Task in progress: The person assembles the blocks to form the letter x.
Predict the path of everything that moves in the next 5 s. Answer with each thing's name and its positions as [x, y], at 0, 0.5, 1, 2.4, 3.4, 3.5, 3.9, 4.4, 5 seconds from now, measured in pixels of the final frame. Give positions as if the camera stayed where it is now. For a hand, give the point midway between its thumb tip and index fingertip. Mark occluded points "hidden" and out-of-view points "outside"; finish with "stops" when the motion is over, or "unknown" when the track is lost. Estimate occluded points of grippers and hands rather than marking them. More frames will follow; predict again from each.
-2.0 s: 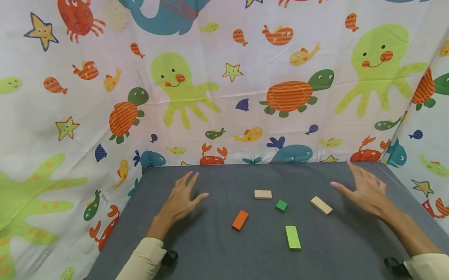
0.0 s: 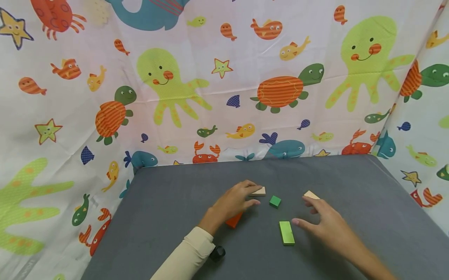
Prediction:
small dark green cube: [275, 201] [275, 201] [275, 201] [275, 201] [274, 204] [274, 204] [272, 210] [274, 218] [277, 221]
lime green rectangular block: [287, 233] [287, 233] [287, 233] [288, 230] [292, 230] [293, 230] [296, 227] [298, 228] [296, 231]
left hand: [262, 194] [268, 196] [274, 199] [275, 203] [275, 203] [275, 203] [273, 208] [274, 215] [277, 219]
right hand: [297, 208] [289, 215] [285, 221] [285, 227] [293, 231] [293, 230] [296, 227] [297, 227] [297, 232]

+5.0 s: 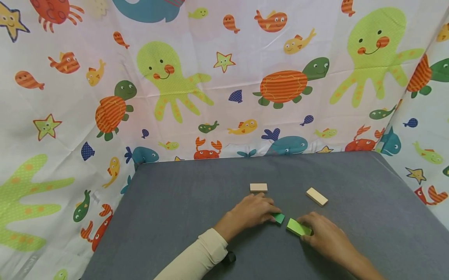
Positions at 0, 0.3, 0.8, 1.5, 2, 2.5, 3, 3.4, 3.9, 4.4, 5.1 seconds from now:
left hand: [279, 216] [280, 217] [281, 218] [283, 220] [284, 219] [273, 209] [257, 208] [247, 208] [242, 210] [239, 214] [239, 217]
right hand: [299, 230] [298, 230] [297, 232] [296, 232] [295, 231] [291, 224] [287, 221] stops

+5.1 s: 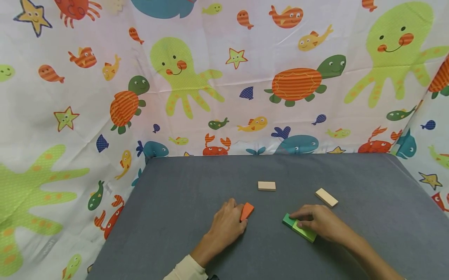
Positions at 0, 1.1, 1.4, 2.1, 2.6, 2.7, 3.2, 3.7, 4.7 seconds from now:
orange rectangular block: [246, 212] [265, 223] [268, 227] [276, 234] [277, 234] [277, 234] [280, 233] stops
left hand: [246, 214] [264, 227] [268, 231] [279, 236] [280, 237] [280, 236] [283, 236] stops

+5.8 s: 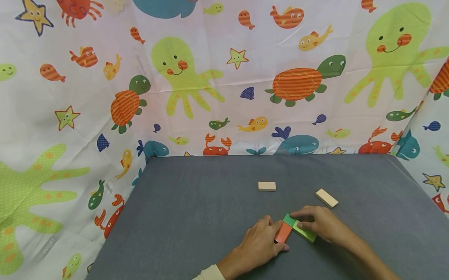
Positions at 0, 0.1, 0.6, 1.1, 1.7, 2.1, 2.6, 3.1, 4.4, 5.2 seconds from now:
left hand: [288, 233] [288, 233] [288, 233] [288, 233] [288, 233] [288, 233] [287, 233] [288, 232] [300, 237] [300, 239]
right hand: [294, 221] [294, 222] [294, 222] [294, 221] [293, 220] [293, 221] [293, 222] [293, 222] [313, 202] [324, 194]

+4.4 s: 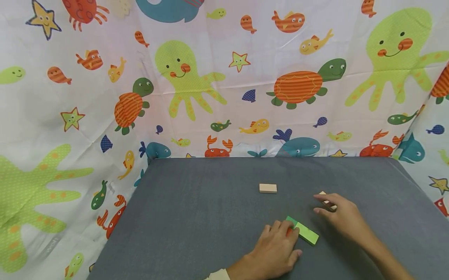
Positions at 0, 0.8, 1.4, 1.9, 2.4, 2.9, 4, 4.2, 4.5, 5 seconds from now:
plain wooden rectangular block: [328, 201] [328, 201] [327, 201] [327, 201] [325, 199] [319, 199] [305, 205] [304, 206] [302, 209] [302, 213]
right hand: [314, 204] [325, 196] [327, 200] [327, 202] [326, 199] [319, 199] [305, 205] [304, 205] [303, 207] [298, 209]

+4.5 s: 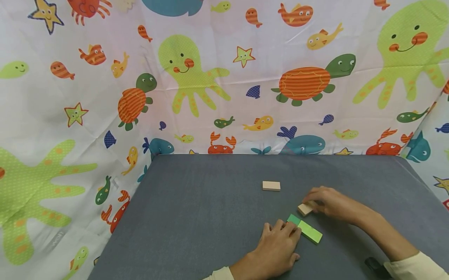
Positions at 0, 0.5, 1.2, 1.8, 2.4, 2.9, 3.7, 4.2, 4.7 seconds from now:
left hand: [302, 242] [302, 243] [302, 242] [302, 242] [302, 242] [302, 243] [302, 242] [302, 242] [303, 231]
right hand: [307, 206] [302, 208] [301, 210] [303, 211] [301, 211] [299, 211] stops

